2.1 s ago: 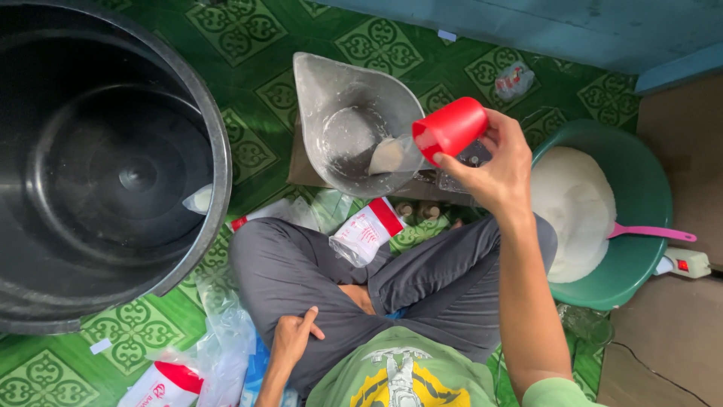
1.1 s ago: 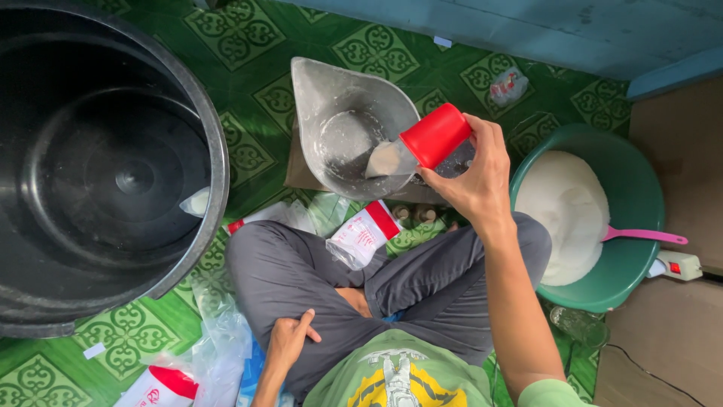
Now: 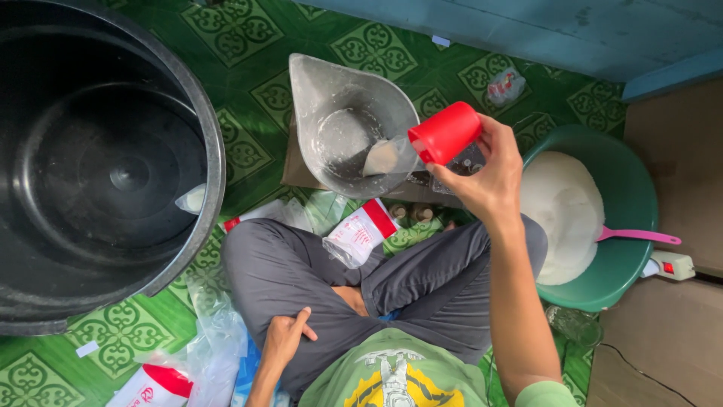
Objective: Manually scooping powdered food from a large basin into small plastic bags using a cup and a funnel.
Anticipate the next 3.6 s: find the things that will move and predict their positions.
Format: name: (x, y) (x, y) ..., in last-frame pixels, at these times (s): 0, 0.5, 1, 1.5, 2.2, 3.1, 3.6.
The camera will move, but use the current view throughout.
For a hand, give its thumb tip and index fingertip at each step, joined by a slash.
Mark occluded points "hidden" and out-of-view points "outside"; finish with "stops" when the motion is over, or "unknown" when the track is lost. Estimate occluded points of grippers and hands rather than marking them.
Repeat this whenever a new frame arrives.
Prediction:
right hand: (434, 166)/(474, 119) (422, 167)/(460, 119) (424, 168)/(462, 119) (424, 166)/(461, 118) (433, 163)/(475, 115) (419, 164)/(461, 114) (430, 163)/(470, 118)

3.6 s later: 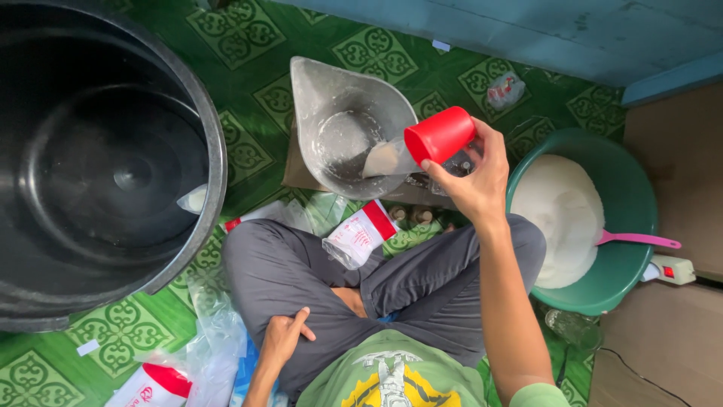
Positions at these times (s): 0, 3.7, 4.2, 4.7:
red plastic cup: (441, 136) (585, 252) (605, 247) (632, 209)
right hand: (428, 166)/(468, 122) (581, 256)/(596, 262) (604, 252)/(616, 257) (638, 222)/(652, 212)

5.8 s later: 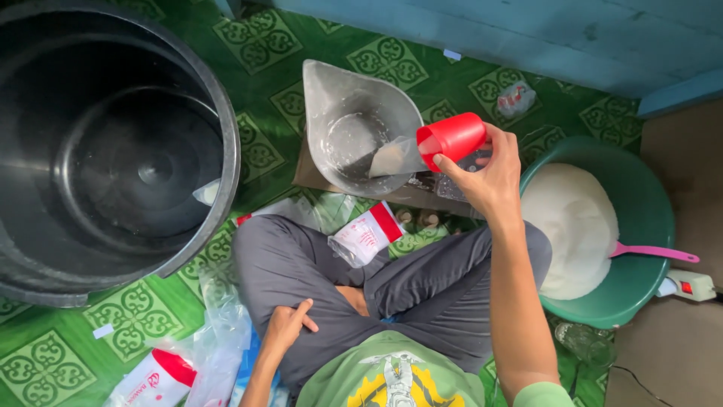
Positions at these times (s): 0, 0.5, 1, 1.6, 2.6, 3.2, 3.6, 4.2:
red plastic cup: (451, 140) (442, 133) (436, 133) (427, 132) (428, 133) (436, 133) (426, 134) (433, 133)
right hand: (440, 160)/(478, 126) (426, 159)/(466, 116) (423, 160)/(460, 116) (415, 162)/(451, 115) (417, 162)/(453, 116) (424, 164)/(462, 118) (414, 164)/(450, 114) (423, 164)/(459, 121)

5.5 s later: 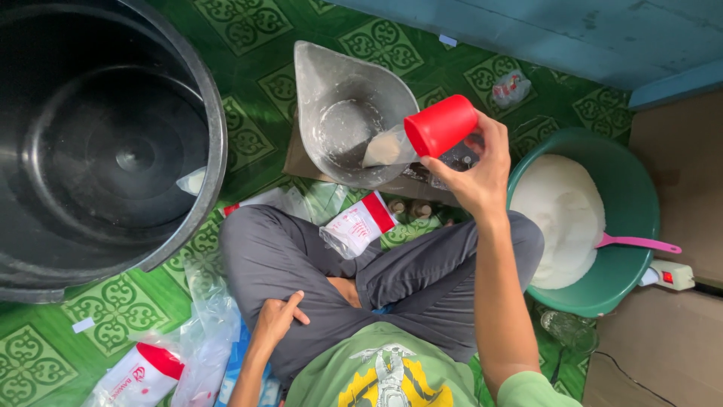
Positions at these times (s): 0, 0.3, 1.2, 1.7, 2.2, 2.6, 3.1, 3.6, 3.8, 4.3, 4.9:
red plastic cup: (441, 127) (489, 136) (587, 245) (571, 236) (565, 242) stops
small clear bag of powder: (386, 149) (386, 149) (386, 149) (386, 149) (386, 149) (386, 149) (405, 151) (388, 143) (390, 139) (397, 225) (393, 247)
left hand: (301, 294)/(306, 323) (303, 293)/(307, 322) (268, 307)/(279, 284) unknown
right hand: (427, 160)/(470, 112) (490, 162)/(522, 129) (586, 249)/(626, 254) (576, 243)/(614, 242) (611, 251)/(620, 254) (503, 199)/(513, 182) (445, 147)/(448, 132) (416, 136)/(412, 133) (412, 138)/(408, 132) (430, 250)/(425, 244) (432, 272)/(422, 264)

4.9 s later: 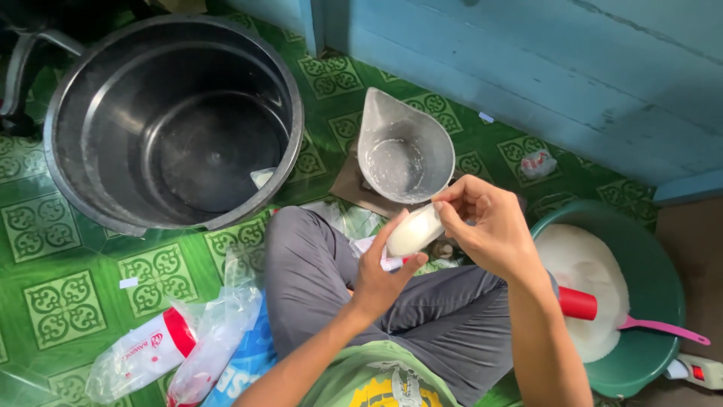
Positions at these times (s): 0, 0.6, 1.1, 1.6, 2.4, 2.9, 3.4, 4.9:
red plastic cup: (576, 303) (576, 303) (576, 303) (576, 303) (576, 303) (576, 303) (576, 303) (613, 331)
small clear bag of powder: (415, 231) (442, 174) (434, 176) (437, 184) (442, 185) (436, 186) (431, 179) (431, 179)
left hand: (433, 255)/(407, 213) (431, 175)/(421, 171) (421, 174)/(419, 177) (425, 179)/(423, 182) (449, 202)/(445, 185) (440, 206)/(441, 199) (460, 280)/(469, 251) (431, 320)/(430, 283)
right hand: (441, 208)/(436, 204) (472, 156)/(466, 151) (457, 164)/(456, 159) (459, 174)/(455, 172) (455, 186)/(461, 174) (462, 178)/(461, 176) (516, 202)/(520, 200) (647, 340)/(665, 335)

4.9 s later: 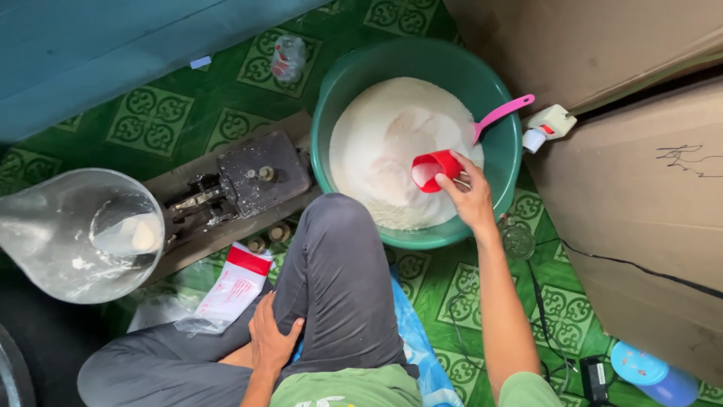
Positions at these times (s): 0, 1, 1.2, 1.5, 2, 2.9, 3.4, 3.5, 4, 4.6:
red plastic cup: (436, 171) (401, 157) (328, 173) (189, 208) (91, 236) (44, 255) (44, 255) (44, 254) (41, 258) (41, 259)
left hand: (301, 321)/(272, 294) (303, 326)/(271, 297) (299, 329)/(267, 299) (295, 331)/(264, 303) (280, 339)/(250, 312) stops
right hand: (439, 180)/(452, 154) (411, 163)/(418, 129) (332, 183)/(338, 138) (181, 225)/(184, 175) (86, 270)/(77, 203) (49, 296)/(8, 242) (49, 296)/(10, 241) (52, 294)/(8, 243) (50, 299)/(4, 247) (49, 299)/(4, 247)

